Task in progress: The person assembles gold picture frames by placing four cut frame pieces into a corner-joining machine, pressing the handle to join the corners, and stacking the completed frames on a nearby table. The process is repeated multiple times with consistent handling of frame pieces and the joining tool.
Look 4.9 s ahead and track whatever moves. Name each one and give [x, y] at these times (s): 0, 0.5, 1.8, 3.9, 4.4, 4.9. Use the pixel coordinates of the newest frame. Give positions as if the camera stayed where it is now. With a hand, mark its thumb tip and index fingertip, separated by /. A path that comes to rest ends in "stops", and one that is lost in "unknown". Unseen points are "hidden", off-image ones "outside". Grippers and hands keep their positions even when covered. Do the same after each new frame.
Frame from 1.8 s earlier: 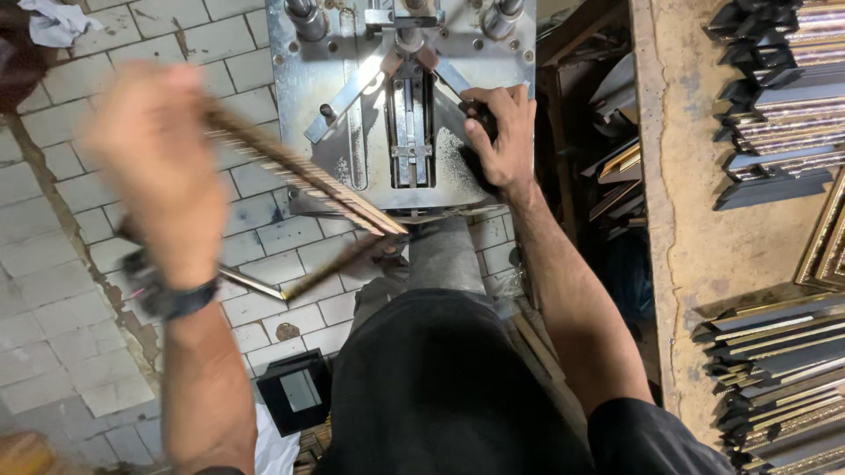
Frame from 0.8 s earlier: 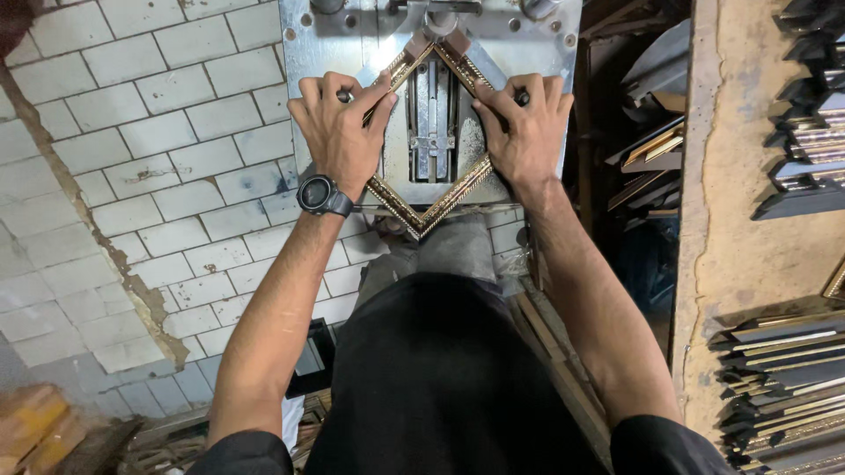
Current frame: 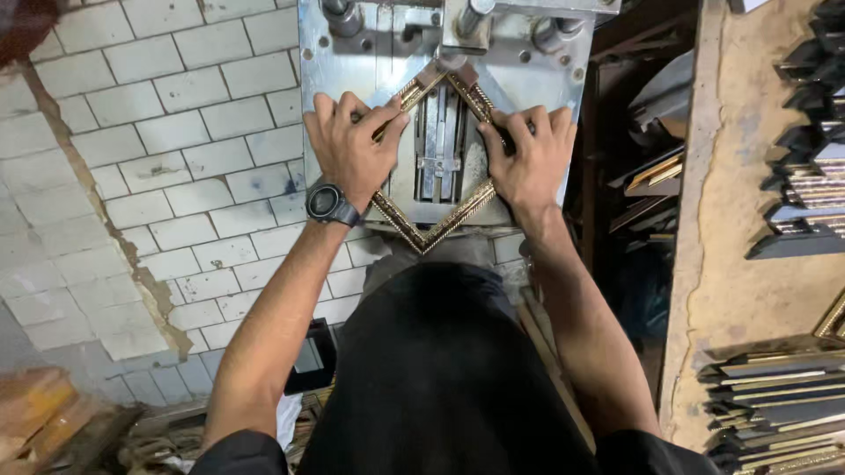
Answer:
gold picture frame: [433, 158] [392, 161] outside stops
metal corner-joining machine: [440, 139] [440, 139] [440, 139] [490, 127] [494, 110] [516, 98]
left hand: [409, 132]/[400, 123] [380, 171]/[309, 177] [446, 300]/[449, 288] [365, 168]/[390, 153] [351, 149]/[379, 140] [373, 130]/[394, 127]
right hand: [479, 139]/[497, 134] [470, 196]/[467, 163] [746, 272]/[747, 266] unknown

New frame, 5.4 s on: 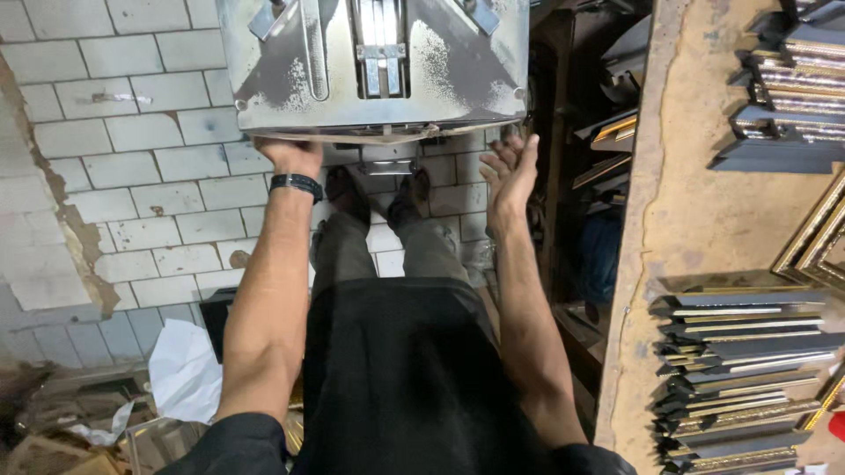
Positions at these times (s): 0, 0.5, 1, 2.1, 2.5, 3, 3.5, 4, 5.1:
bunch of long gold and black frame strips: [739, 383] [739, 383] [739, 383] [739, 383] [739, 383] [756, 432] [749, 417] [717, 405] [688, 386]
metal corner-joining machine: [380, 40] [394, 58] [396, 51] [315, 76] stops
left hand: [256, 124]/[281, 107] [258, 133]/[281, 106] [258, 119]/[283, 105] [206, 226]/[223, 214] [617, 243]/[619, 230] [776, 369]/[784, 325] [779, 410]/[761, 349] [768, 406]/[763, 362] [824, 143]/[807, 143]
right hand: [540, 145]/[513, 139] [521, 108]/[492, 82] [513, 109]/[479, 89] [547, 329]/[541, 313] outside outside [803, 461]/[814, 468] [779, 463]/[783, 458] [776, 470]/[782, 464]

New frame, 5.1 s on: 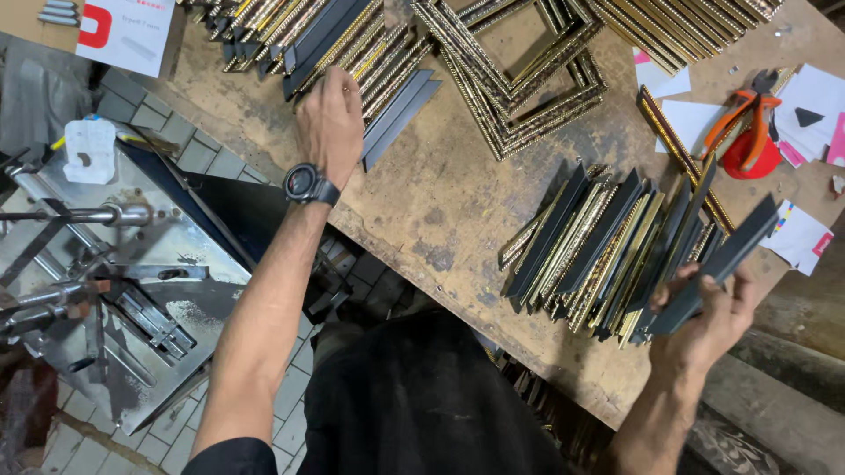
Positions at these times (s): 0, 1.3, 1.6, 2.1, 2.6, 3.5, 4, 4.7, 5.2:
short gold frame strip: [363, 73] [321, 286] [219, 397] outside outside [165, 415] [148, 392] [161, 378] [165, 366]
long gold frame strip: [717, 264] [366, 264] [230, 366] [246, 378] [280, 338] [208, 359] [183, 330] [190, 322] [199, 313]
left hand: [354, 89]/[354, 97] [331, 305]/[339, 286] [252, 423]/[249, 397] outside outside [179, 441]/[158, 437] [156, 412]/[117, 409] [162, 396]/[144, 400] [159, 383]/[149, 382]
right hand: [715, 282]/[723, 267] [385, 296]/[376, 262] [267, 398]/[245, 377] [316, 392]/[278, 377] [296, 355]/[306, 347] [230, 389]/[197, 382] [192, 356]/[166, 342] [199, 345]/[179, 336] [200, 333]/[183, 326]

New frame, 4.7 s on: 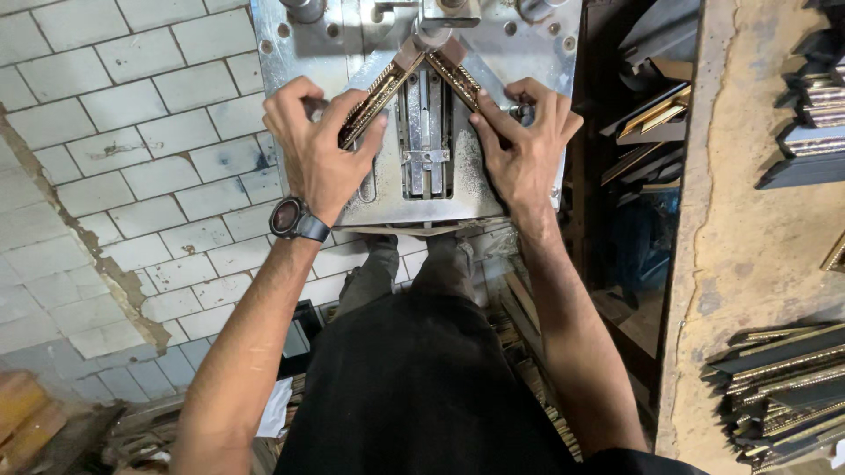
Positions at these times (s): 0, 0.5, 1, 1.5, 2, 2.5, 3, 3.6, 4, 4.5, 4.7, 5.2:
short gold frame strip: [376, 100] [387, 94] [381, 84] [373, 129] [380, 171] [380, 171] [380, 171] [380, 171] [357, 250] [350, 269] stops
long gold frame strip: [462, 87] [464, 87] [459, 79] [451, 126] [500, 186] [500, 186] [500, 186] [453, 207] [418, 214] [446, 245] stops
short gold frame strip: hidden hidden hidden hidden hidden hidden [841, 150] [353, 221] [350, 185] [364, 153] [363, 159] [367, 148]
long gold frame strip: hidden hidden hidden hidden hidden [796, 424] [797, 390] [501, 219] [439, 236] [443, 150] [440, 158] [441, 147]
left hand: [376, 122]/[358, 106] [385, 107]/[378, 94] [379, 107]/[369, 89] [373, 126]/[363, 115] [427, 201]/[417, 181] [804, 129]/[842, 86] [786, 167]/[789, 152] [307, 298]/[301, 272] [332, 228]/[325, 203] [360, 182]/[352, 159] [359, 183]/[353, 164] [356, 186]/[350, 168]
right hand: [472, 122]/[486, 98] [476, 111]/[481, 91] [469, 110]/[477, 88] [455, 131]/[458, 104] [594, 235]/[618, 217] [779, 408]/[800, 427] [774, 391]/[795, 394] [503, 278]/[502, 249] [460, 260]/[452, 236] [456, 178]/[453, 157] stops

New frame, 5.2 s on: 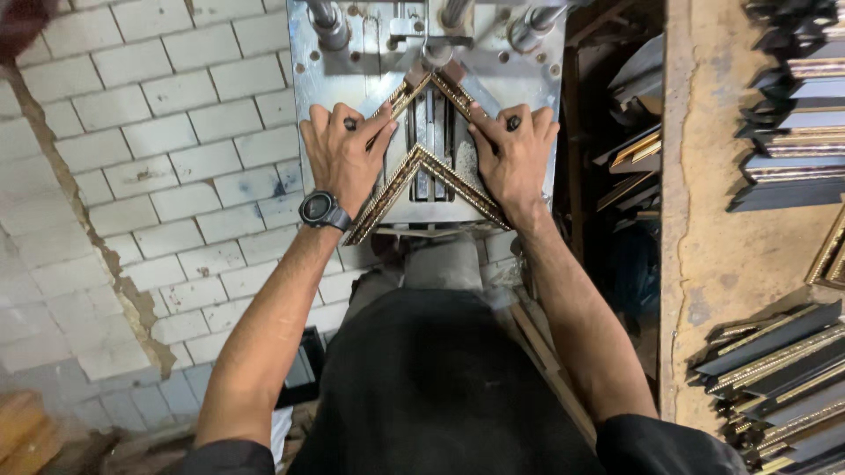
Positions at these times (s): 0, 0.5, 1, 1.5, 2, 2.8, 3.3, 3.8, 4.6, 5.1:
gold picture frame: hidden hidden hidden [443, 132] [449, 128] [447, 119] [397, 135] [395, 116] [266, 153] [412, 177]
short gold frame strip: [384, 195] [384, 195] [412, 169] hidden hidden hidden hidden hidden hidden hidden
long gold frame strip: [465, 189] [465, 189] [470, 206] hidden hidden hidden hidden hidden hidden hidden
short gold frame strip: [403, 99] [398, 95] [402, 142] hidden hidden hidden hidden hidden hidden hidden
long gold frame strip: [462, 103] [461, 103] [474, 138] hidden hidden hidden hidden hidden hidden hidden
left hand: [390, 132]/[387, 116] [390, 134]/[385, 127] [444, 180]/[444, 149] [394, 113]/[383, 102] [417, 92]/[413, 77] [417, 99]/[411, 88] [356, 140]/[323, 142] [365, 214]/[368, 214] [170, 204]/[194, 198] [458, 115]/[450, 128]
right hand: [471, 136]/[473, 116] [468, 136]/[476, 131] [463, 148]/[473, 137] [498, 118]/[504, 94] [489, 95]/[493, 75] [483, 99]/[498, 104] [474, 83]/[482, 73] [465, 93]/[472, 77] [469, 92]/[474, 89] unknown

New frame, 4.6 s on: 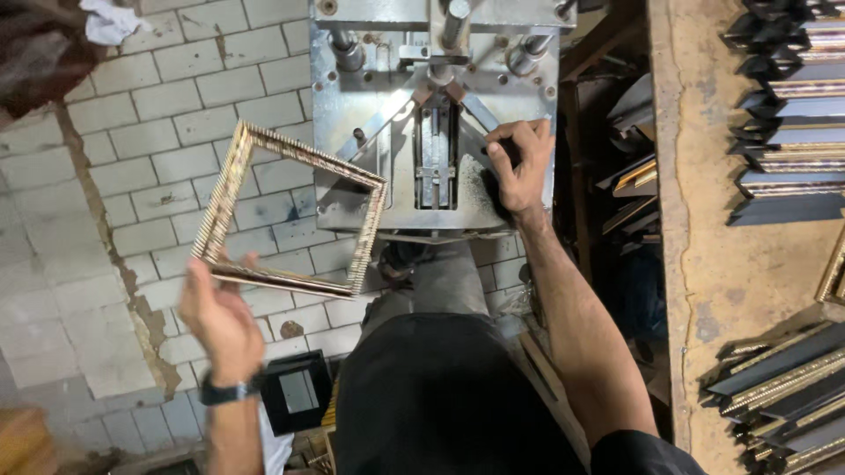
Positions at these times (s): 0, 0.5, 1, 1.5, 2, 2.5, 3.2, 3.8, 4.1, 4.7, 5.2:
gold picture frame: [291, 211] [447, 198] [481, 208] [411, 194] [475, 187] [478, 180] [525, 174] [623, 173] [759, 192] [777, 185] [777, 185]
short gold frame strip: hidden hidden hidden hidden hidden hidden hidden hidden [771, 111] [747, 122] [439, 165]
left hand: [200, 268]/[221, 257] [476, 165]/[467, 175] [415, 227]/[419, 198] [377, 166]/[369, 149] [421, 166]/[419, 155] [472, 185]/[458, 166] [480, 156]/[459, 131] [555, 151]/[552, 124] [576, 148]/[574, 124] [660, 129]/[665, 114] [412, 182]/[403, 159]

